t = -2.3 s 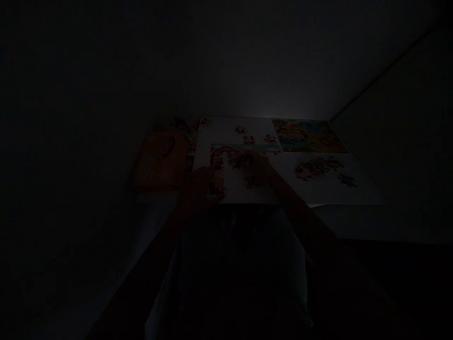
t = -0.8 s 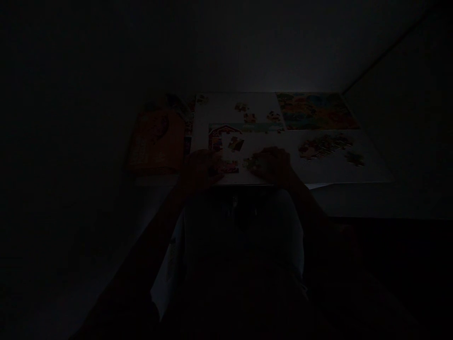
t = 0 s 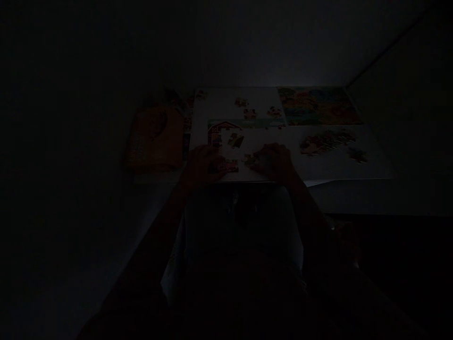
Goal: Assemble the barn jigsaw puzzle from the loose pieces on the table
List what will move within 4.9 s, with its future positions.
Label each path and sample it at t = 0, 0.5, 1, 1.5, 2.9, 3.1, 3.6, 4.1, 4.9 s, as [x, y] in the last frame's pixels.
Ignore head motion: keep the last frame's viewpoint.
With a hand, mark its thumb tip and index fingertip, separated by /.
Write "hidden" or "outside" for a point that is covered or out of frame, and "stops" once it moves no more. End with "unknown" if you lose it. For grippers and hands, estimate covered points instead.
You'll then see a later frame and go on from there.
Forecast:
brown and yellow edge puzzle piece: [236, 141] [236, 141] [236, 141] [236, 141] [243, 158] [245, 158] [245, 159] [242, 165] [241, 165]
right hand: [250, 165]/[255, 155] [249, 164]/[255, 156] [250, 165]/[255, 156] [250, 164]/[255, 156] [243, 162]/[253, 154] [254, 162]/[261, 150] [250, 165]/[249, 146] [246, 165]/[249, 155] [248, 173]/[243, 163]

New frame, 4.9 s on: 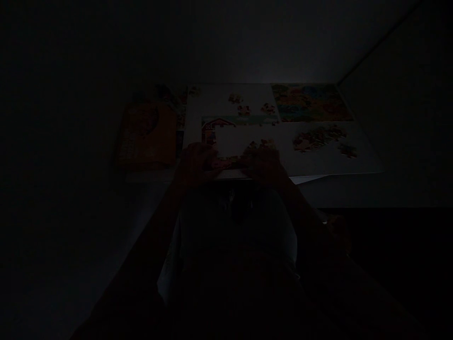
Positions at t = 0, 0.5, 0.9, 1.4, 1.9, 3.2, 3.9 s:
green puzzle piece: hidden hidden [250, 151] [252, 148] [254, 143] stops
fence-patterned puzzle piece: [194, 92] [194, 92] [194, 92] [194, 92] [194, 92] [195, 93] [201, 106]
left hand: [219, 169]/[217, 153] [220, 169]/[218, 153] [219, 169]/[217, 151] [219, 168]/[216, 150] [220, 168]/[215, 149] [222, 173]/[214, 144] [223, 175]/[214, 144]
right hand: [243, 170]/[237, 160] [242, 172]/[237, 161] [250, 161]/[251, 144] [254, 152]/[253, 141] [268, 153]/[273, 141] [194, 100]/[201, 93] [206, 113]/[209, 103]

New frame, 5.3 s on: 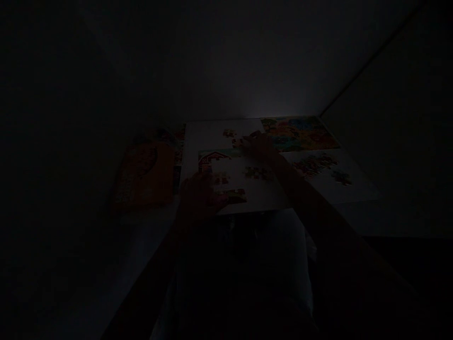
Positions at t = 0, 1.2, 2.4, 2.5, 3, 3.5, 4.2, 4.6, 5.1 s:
brown and cream puzzle piece: [230, 134] [227, 135] [210, 177] [208, 179] [207, 185] stops
pink and yellow animal puzzle piece: [239, 144] [236, 171] stops
red and white spotted puzzle piece: hidden [260, 143] [261, 186] [261, 187] [262, 189] [261, 189] [261, 189] [261, 189] [267, 172]
olive and brown edge puzzle piece: [264, 174] [264, 174] [264, 174] [264, 174] [264, 174] [264, 174] [270, 174] [278, 181] [282, 196]
left hand: [227, 202]/[216, 176] [228, 139]/[225, 129] [217, 183]/[208, 168] [213, 186]/[205, 171] [209, 191]/[200, 179] [212, 195]/[202, 179] [210, 193]/[204, 176] [268, 222]/[269, 199] [278, 198]/[277, 178]
right hand: [241, 147]/[242, 139] [254, 151]/[253, 147] [262, 191]/[263, 183] [263, 193]/[262, 187] [264, 192]/[264, 179] [267, 200]/[266, 183] [269, 188]/[271, 172] [278, 194]/[278, 180] [286, 211]/[282, 196]

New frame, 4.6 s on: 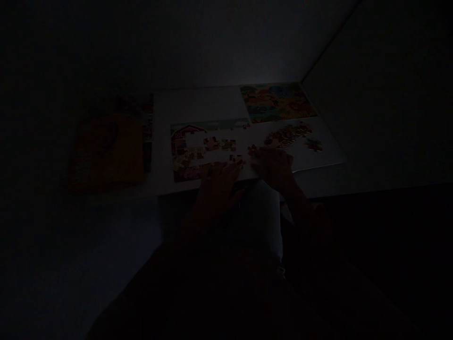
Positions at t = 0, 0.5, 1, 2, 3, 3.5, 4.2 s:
red and white spotted puzzle piece: [237, 161] [243, 145] stops
olive and brown edge puzzle piece: [253, 152] [257, 166] [241, 168] [227, 166] stops
left hand: [241, 190]/[243, 169] [252, 168]/[252, 149] [172, 167]/[165, 153] [185, 172]/[169, 154] [182, 171]/[171, 155] [182, 173]/[178, 155] [182, 172]/[178, 155]
right hand: [254, 165]/[254, 151] [260, 180]/[257, 166] [243, 178]/[243, 159] [231, 175]/[228, 160] [248, 165]/[249, 150] [249, 163]/[252, 151] [249, 163]/[253, 151]

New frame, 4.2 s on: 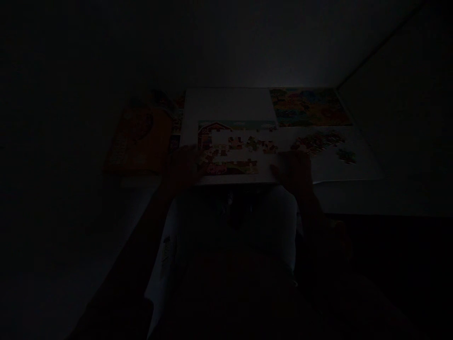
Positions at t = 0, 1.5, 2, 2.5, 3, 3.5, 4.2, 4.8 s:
brown and cream puzzle piece: hidden [239, 164] [268, 161] [267, 166] [269, 165] [268, 164] [268, 163] [271, 161]
left hand: [206, 166]/[203, 150] [245, 174]/[236, 153] [212, 163]/[204, 148] [214, 166]/[206, 148] [214, 166]/[206, 148] [215, 166]/[207, 149] [218, 167]/[207, 151] [220, 170]/[208, 148]
right hand: [271, 166]/[277, 154] [247, 169]/[246, 166] [273, 159]/[269, 155] [263, 177]/[257, 165] [266, 179]/[262, 165] [262, 181]/[259, 167] stops

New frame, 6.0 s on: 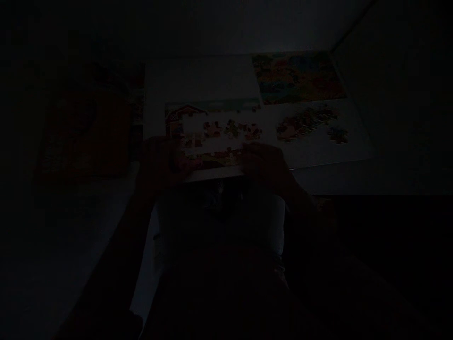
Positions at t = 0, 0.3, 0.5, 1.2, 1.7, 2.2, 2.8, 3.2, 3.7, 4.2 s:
fence-patterned puzzle piece: [194, 141] [194, 141] [194, 141] [194, 141] [194, 142] [243, 139] [297, 136] [324, 138] [254, 155] [250, 155]
right hand: [243, 169]/[237, 153] [244, 163]/[245, 147] [242, 161]/[244, 146] [206, 138]/[208, 118] [200, 145]/[198, 134] [250, 140]/[246, 126] [299, 138]/[304, 129] [326, 143]/[337, 144] [252, 157]/[265, 154] [247, 163]/[247, 151]

